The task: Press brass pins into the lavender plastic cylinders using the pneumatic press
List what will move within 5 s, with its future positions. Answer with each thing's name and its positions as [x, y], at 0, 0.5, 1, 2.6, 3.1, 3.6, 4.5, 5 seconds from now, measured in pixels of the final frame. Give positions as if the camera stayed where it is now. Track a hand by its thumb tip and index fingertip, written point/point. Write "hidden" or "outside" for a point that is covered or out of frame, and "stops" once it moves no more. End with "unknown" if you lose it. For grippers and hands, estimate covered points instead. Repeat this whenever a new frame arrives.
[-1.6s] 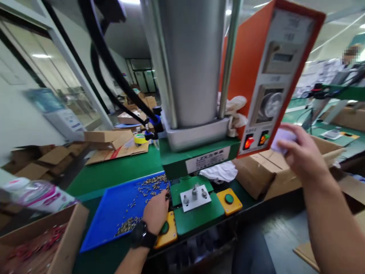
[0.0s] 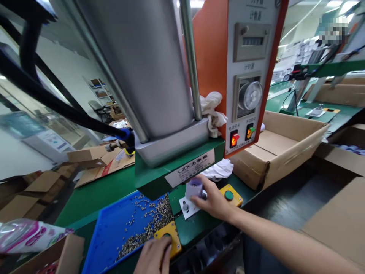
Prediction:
lavender plastic cylinder: [194, 190] [191, 187] [191, 187] [187, 190] [190, 194] [193, 198] [193, 195] [193, 195]
right hand: [193, 195]/[190, 182] [190, 194]/[186, 177] [191, 200]/[184, 181] [228, 202]/[222, 197] [192, 204]/[191, 181] [191, 205]/[187, 186] [231, 207]/[227, 199] [230, 207]/[228, 201]

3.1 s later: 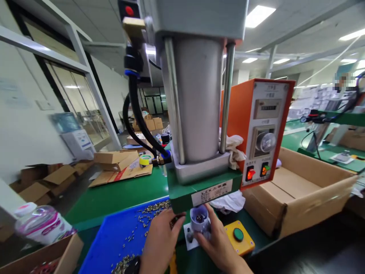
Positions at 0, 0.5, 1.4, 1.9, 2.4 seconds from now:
left hand: [182, 217]/[186, 216] [193, 217]/[196, 216] outside/[175, 272] [168, 245]/[168, 244] [171, 236]/[173, 238]
right hand: [201, 232]/[203, 205] [199, 233]/[198, 210] [244, 250]/[239, 238] [243, 250]/[240, 241] [235, 243]/[232, 229]

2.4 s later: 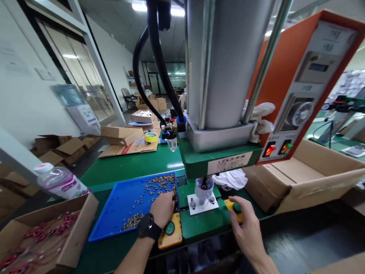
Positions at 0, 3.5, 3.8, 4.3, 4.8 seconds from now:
lavender plastic cylinder: hidden [305, 147] [226, 190] [223, 183] [225, 182]
right hand: [231, 210]/[229, 199] [285, 153]/[288, 135] [237, 187]/[226, 184] [226, 176]/[220, 176] [213, 180]/[212, 171]

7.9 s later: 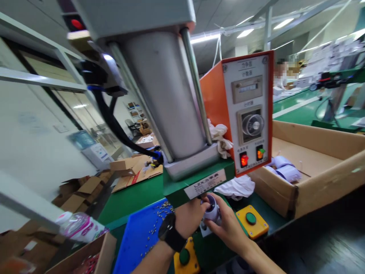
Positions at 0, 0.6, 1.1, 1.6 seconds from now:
right hand: [209, 220]/[207, 195] [242, 228]/[239, 216] [253, 225]/[247, 220] [247, 218]/[241, 216]

